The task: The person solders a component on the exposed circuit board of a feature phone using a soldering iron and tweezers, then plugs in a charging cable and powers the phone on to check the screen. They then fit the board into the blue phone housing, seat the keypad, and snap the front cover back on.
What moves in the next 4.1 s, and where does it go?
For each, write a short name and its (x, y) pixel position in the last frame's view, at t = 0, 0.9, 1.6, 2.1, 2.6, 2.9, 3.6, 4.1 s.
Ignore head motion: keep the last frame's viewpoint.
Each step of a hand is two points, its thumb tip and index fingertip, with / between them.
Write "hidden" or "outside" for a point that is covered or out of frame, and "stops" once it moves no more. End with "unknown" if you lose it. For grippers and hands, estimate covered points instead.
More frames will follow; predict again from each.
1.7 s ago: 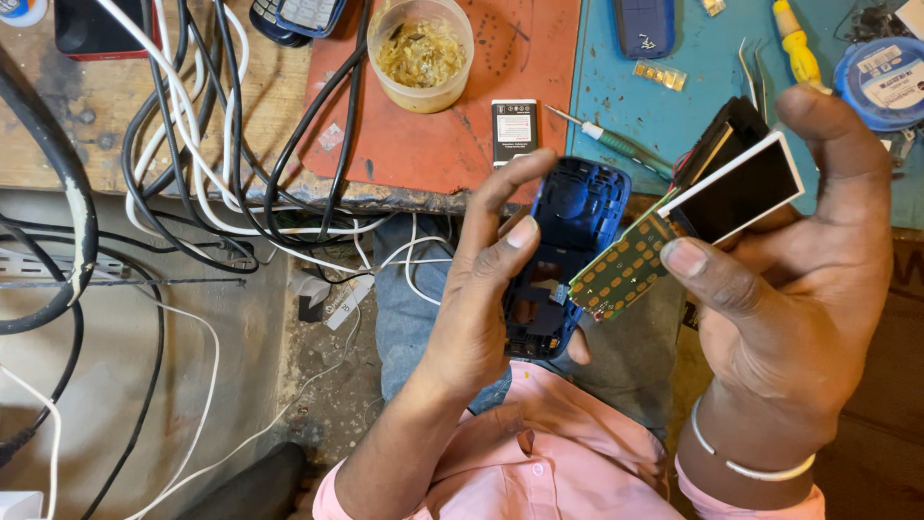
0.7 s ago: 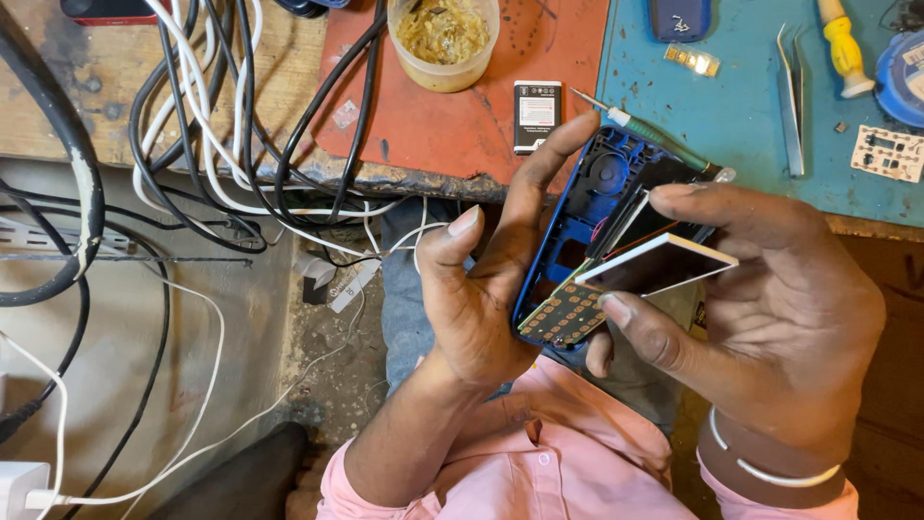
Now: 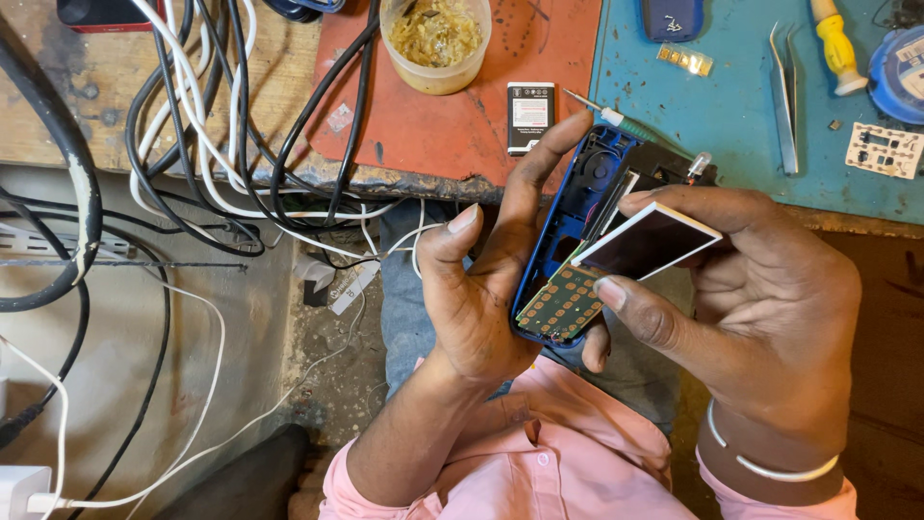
blue phone housing: (580, 228) (583, 226) (586, 223) (596, 219) (604, 216) (606, 213) (553, 181) (582, 243)
phone circuit board with screen: (609, 260) (615, 258) (614, 252) (605, 234) (606, 224) (609, 225) (561, 193) (599, 235)
left hand: (460, 203)/(579, 133) (463, 202)/(579, 134) (473, 198)/(591, 126) (485, 198)/(591, 130) (493, 201)/(591, 132) (487, 213)/(566, 159) (566, 253)/(527, 194) (441, 298)/(543, 211)
right hand: (617, 289)/(645, 202) (620, 288)/(650, 202) (617, 290)/(650, 196) (574, 300)/(687, 139) (563, 304)/(729, 116) (569, 313)/(641, 166) (608, 255)/(622, 182) (662, 221)/(711, 141)

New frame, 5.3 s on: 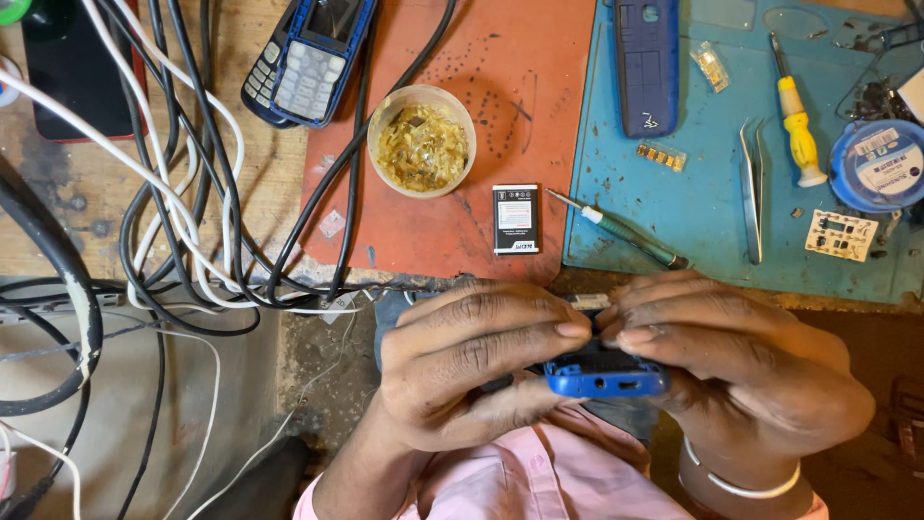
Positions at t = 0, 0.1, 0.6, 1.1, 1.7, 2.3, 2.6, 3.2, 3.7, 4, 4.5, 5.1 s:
blue phone housing: (603, 370) (603, 354) (603, 325) (601, 353) (609, 397) (592, 331) (589, 331) (585, 331) (588, 330) (572, 299) (635, 284) (651, 313)
phone circuit board with screen: (598, 344) (601, 338) (598, 340) (598, 335) (607, 358) (592, 343) (590, 343) (585, 344) (588, 339) (569, 302) (625, 302) (642, 344)
left hand: (562, 380)/(567, 334) (563, 371)/(568, 321) (565, 358)/(572, 297) (582, 374)/(586, 322) (599, 412)/(619, 370) (567, 344)/(567, 290) (562, 331)/(564, 287) (560, 329)/(565, 285) (571, 329)/(568, 276) (526, 297)/(498, 246) (584, 331)/(559, 287) (604, 365)/(601, 301)
right hand: (636, 355)/(642, 323) (624, 350)/(643, 302) (618, 333)/(634, 279) (627, 351)/(642, 303) (638, 355)/(645, 342) (618, 345)/(634, 308) (615, 346)/(632, 315) (610, 346)/(623, 309) (616, 340)/(627, 303) (724, 311)/(651, 266) (806, 331)/(737, 268) (755, 314)/(756, 267)

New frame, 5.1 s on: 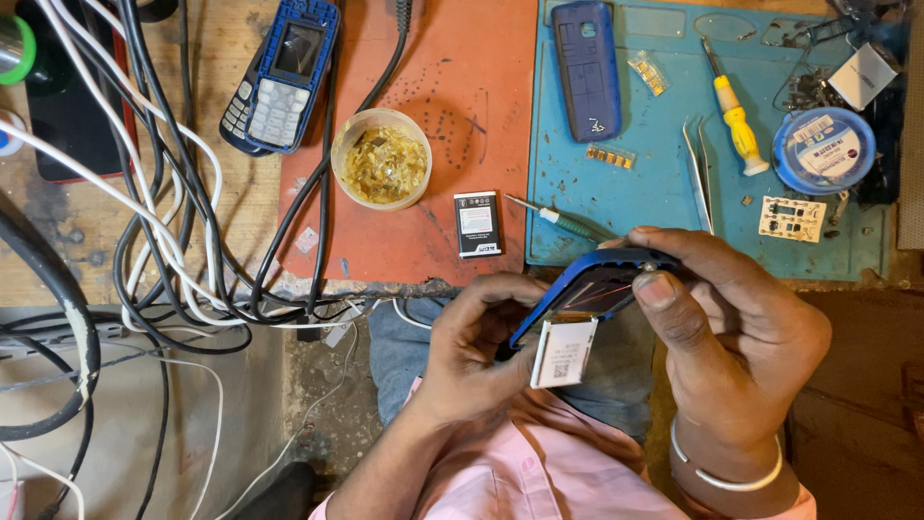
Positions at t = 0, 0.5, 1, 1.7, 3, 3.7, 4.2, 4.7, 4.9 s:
blue phone housing: (575, 292) (566, 289) (558, 292) (566, 293) (545, 290) (506, 298) (473, 288) (473, 294) (479, 298)
phone circuit board with screen: (569, 321) (556, 306) (553, 306) (559, 310) (536, 315) (507, 306) (479, 298) (475, 307) (479, 314)
curved metal tweezers: (697, 182) (697, 182) (697, 182) (697, 182) (697, 182) (701, 174) (622, 237) (534, 270) (528, 271)
left hand: (545, 346)/(537, 287) (540, 304)/(537, 264) (533, 308)/(529, 268) (541, 301)/(536, 268) (512, 287)/(529, 254) (440, 255)/(495, 212) (411, 252)/(461, 214) (410, 265)/(463, 231) (420, 272)/(477, 239)
right hand: (650, 281)/(654, 241) (599, 308)/(610, 240) (581, 296)/(588, 253) (599, 290)/(604, 248) (557, 313)/(580, 266) (696, 180)/(721, 179) (635, 250)/(630, 222) (545, 282)/(538, 253) (541, 280)/(527, 252)

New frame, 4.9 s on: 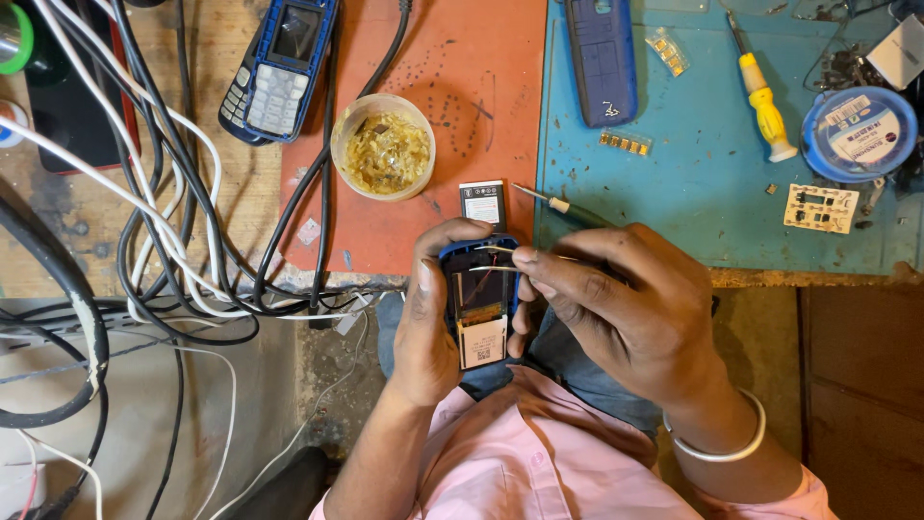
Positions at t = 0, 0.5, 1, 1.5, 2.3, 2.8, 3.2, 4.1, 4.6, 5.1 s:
blue phone housing: (481, 296) (494, 307) (506, 321) (505, 324) (503, 329) (492, 341) (479, 373) (479, 332) (487, 335) (480, 321)
phone circuit board with screen: (481, 312) (492, 325) (500, 341) (500, 341) (496, 351) (494, 395) (489, 424) (487, 373) (507, 392) (487, 364)
curved metal tweezers: (534, 266) (546, 272) (557, 283) (562, 278) (571, 307) (690, 383) (680, 487) (681, 461) (641, 257) (619, 242)
left hand: (418, 269)/(479, 233) (440, 278)/(502, 245) (457, 294)/(522, 265) (447, 275)/(534, 261) (480, 302)/(533, 266) (489, 430)/(511, 300) (487, 465)/(486, 346) (437, 373)/(486, 286) (479, 394)/(493, 282) (429, 362)/(486, 267)
right hand: (546, 278)/(530, 248) (551, 280)/(544, 257) (571, 287)/(555, 267) (570, 289)/(559, 265) (579, 318)/(576, 290) (594, 383)/(630, 374) (547, 452)/(603, 430) (545, 410)/(630, 399) (524, 329)/(592, 286) (526, 297)/(581, 263)

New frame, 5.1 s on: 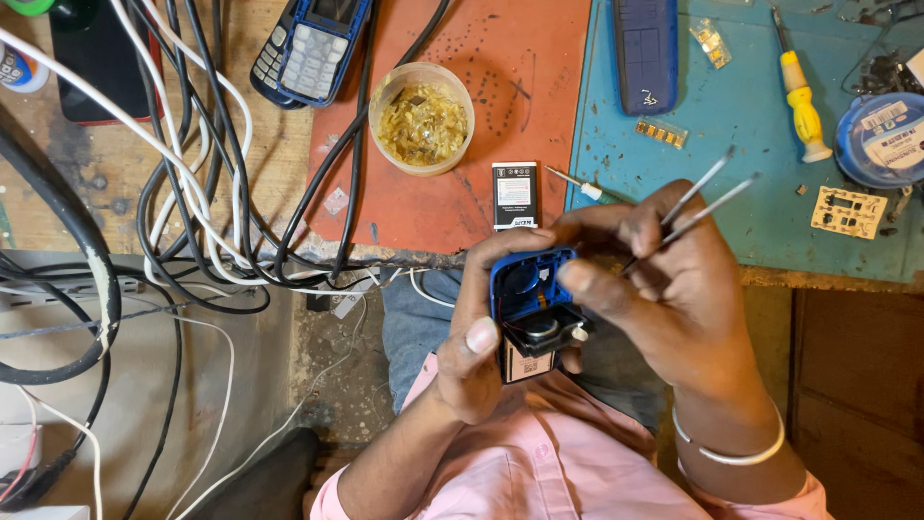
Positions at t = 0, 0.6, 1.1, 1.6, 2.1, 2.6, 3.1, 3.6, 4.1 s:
blue phone housing: (531, 292) (549, 301) (549, 297) (548, 283) (565, 279) (563, 276) (561, 271) (565, 264) (543, 243)
phone circuit board with screen: (537, 335) (549, 324) (554, 314) (551, 306) (561, 299) (574, 293) (572, 288) (576, 281) (540, 253)
curved metal tweezers: (687, 217) (729, 255) (721, 267) (710, 257) (729, 265) (707, 273) (684, 286) (711, 266) (762, 254)
left hand: (485, 327)/(535, 241) (518, 329)/(557, 257) (548, 314)/(565, 254) (547, 284)/(547, 231) (547, 289)/(543, 257) (565, 294)/(555, 255) (559, 288)/(552, 241) (552, 289)/(550, 257) (484, 248)/(499, 232)
right hand: (580, 271)/(640, 239) (599, 292)/(671, 275) (597, 276)/(664, 273) (589, 285)/(660, 264) (601, 274)/(677, 276) (610, 283)/(665, 278) (605, 287)/(660, 289) (614, 282)/(678, 277) (678, 267)/(719, 269)

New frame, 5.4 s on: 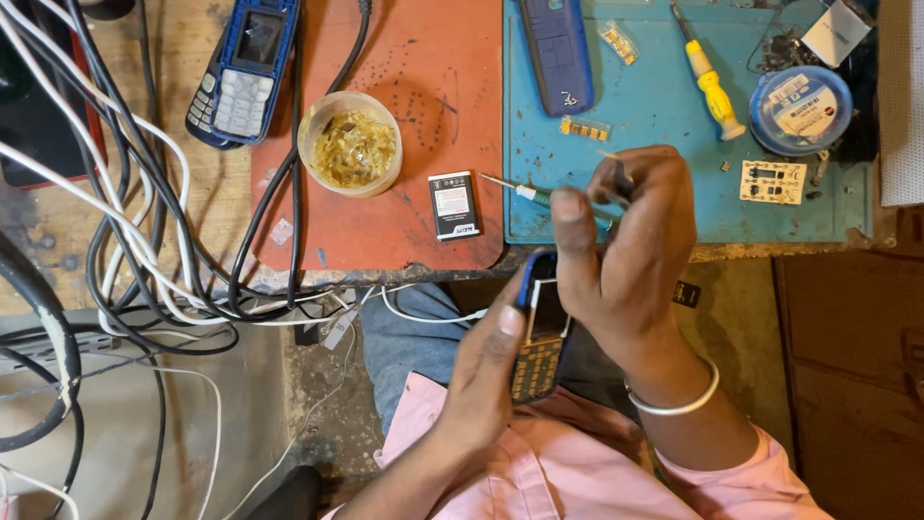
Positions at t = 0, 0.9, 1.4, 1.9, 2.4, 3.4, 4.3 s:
blue phone housing: (540, 326) (384, 282) (400, 272) (407, 275) (437, 266) (436, 243) (484, 212)
phone circuit board with screen: (543, 335) (389, 291) (405, 280) (411, 285) (443, 277) (440, 251) (486, 216)
curved metal tweezers: (618, 173) (482, 119) stops
white keypad dome sheet: hidden hidden hidden hidden (553, 290) (534, 268) (504, 270)
left hand: (500, 314)/(534, 261) (323, 293)/(380, 248) (342, 278)/(392, 236) (345, 282)/(402, 239) (515, 309)/(450, 249) (426, 269)/(427, 209) (451, 320)/(424, 172)
right hand: (554, 191)/(600, 171) (817, 213)/(846, 197) unknown

